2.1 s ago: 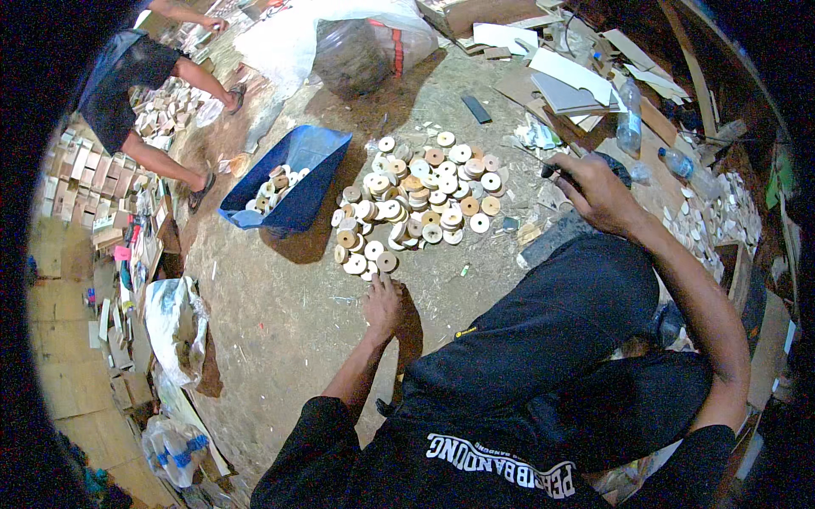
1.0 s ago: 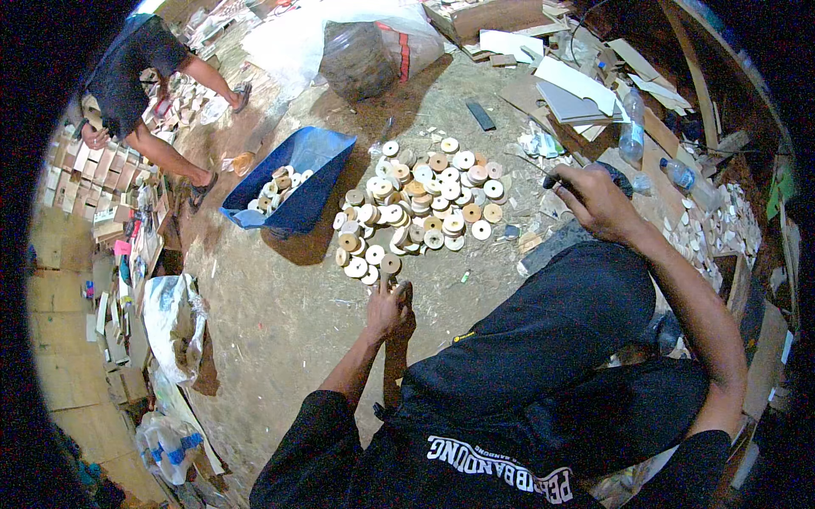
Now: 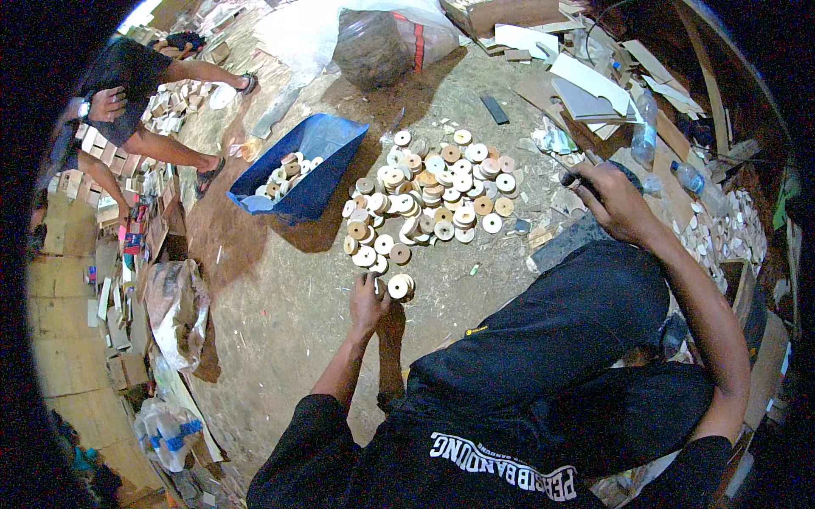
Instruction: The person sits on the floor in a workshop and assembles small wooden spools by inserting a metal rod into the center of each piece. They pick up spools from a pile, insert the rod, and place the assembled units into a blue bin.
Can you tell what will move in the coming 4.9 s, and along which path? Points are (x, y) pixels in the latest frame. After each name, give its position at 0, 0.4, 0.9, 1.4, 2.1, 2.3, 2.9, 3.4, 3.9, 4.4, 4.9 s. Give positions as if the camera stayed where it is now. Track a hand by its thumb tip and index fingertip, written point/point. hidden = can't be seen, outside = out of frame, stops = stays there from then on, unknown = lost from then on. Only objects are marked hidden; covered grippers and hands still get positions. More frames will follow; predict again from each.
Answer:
stack of wooden discs: (401, 288) hidden hidden hidden hidden hidden hidden hidden (383, 252) stops
left hand: (386, 292)/(378, 276) (409, 286)/(405, 267) (411, 259)/(408, 247) (409, 259)/(411, 245) (420, 263)/(418, 242) (423, 260)/(422, 241) (384, 237)/(382, 223) (386, 239)/(385, 234) stops

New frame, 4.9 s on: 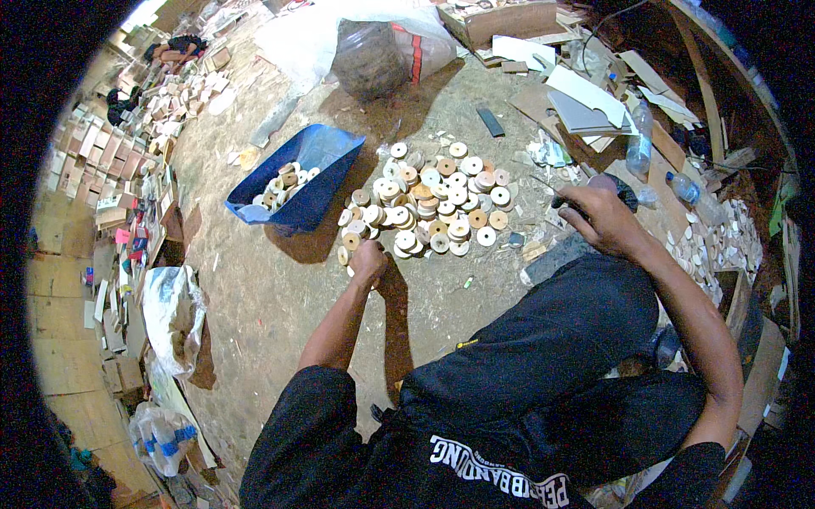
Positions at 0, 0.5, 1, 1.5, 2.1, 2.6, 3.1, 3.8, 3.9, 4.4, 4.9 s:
thin metal rod tool: (551, 188) (557, 188) (556, 187) (557, 188) (534, 190) (522, 199) (529, 213) (539, 204) (539, 204) (556, 195) (563, 168)
stack of wooden discs: (379, 262) (378, 262) (378, 263) (378, 262) (417, 209) (470, 187) (504, 202) (533, 203) (532, 203) (555, 195) hidden
left hand: (381, 255)/(379, 251) (378, 256)/(378, 254) (378, 256)/(377, 255) (379, 256)/(376, 253) (421, 214)/(422, 194) (469, 196)/(475, 167) (514, 226)/(519, 191) (501, 200)/(502, 197) (502, 200)/(501, 197) (518, 179)/(514, 179) (538, 148)/(532, 144)
right hand: (566, 212)/(564, 201) (570, 214)/(568, 203) (569, 213)/(569, 202) (570, 214)/(565, 199) (568, 209)/(546, 192) (557, 218)/(536, 201) (555, 227)/(532, 214) (560, 221)/(552, 212) (560, 221)/(552, 211) (589, 180)/(584, 168) (585, 197)/(591, 174)

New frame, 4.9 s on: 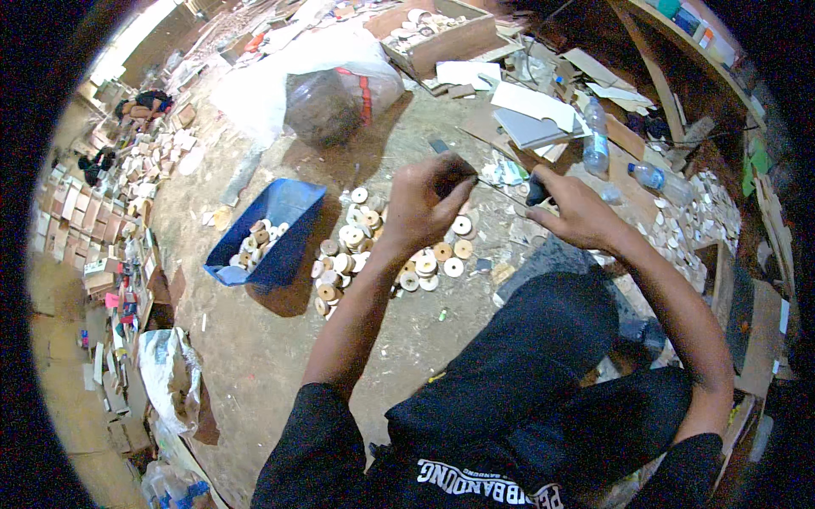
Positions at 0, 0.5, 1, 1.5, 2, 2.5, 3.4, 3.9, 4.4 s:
thin metal rod tool: (504, 193) (507, 187) (504, 207) (504, 206) (501, 210) (504, 210) (504, 213) (503, 214) (501, 220)
stack of wooden discs: (353, 310) (353, 310) (353, 310) (353, 310) (354, 306) (352, 309) (337, 313) (335, 313) (319, 303)
left hand: (473, 181)/(467, 178) (345, 282)/(335, 276) (350, 319)/(332, 305) (360, 327)/(348, 313) (360, 309)/(352, 293) (358, 311)/(351, 300) (348, 315)/(341, 303) (349, 318)/(342, 308) (324, 303)/(314, 292)
right hand: (534, 217)/(537, 192) (521, 206)/(520, 199) (520, 220)/(517, 215) (522, 221)/(520, 216) (519, 223)/(517, 217) (520, 225)/(520, 221) (518, 229)/(517, 225) stops

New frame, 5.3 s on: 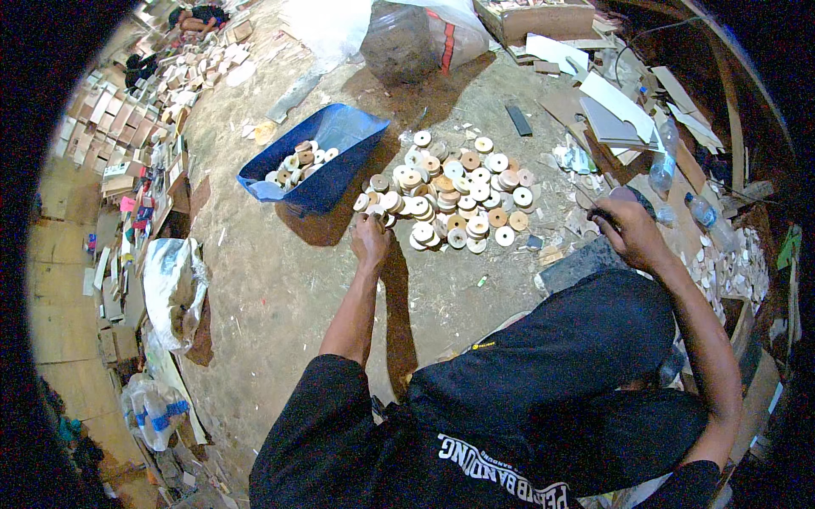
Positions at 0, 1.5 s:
stack of wooden discs: (374, 218) (372, 235)
left hand: (383, 232)/(375, 217) (386, 261)/(381, 237)

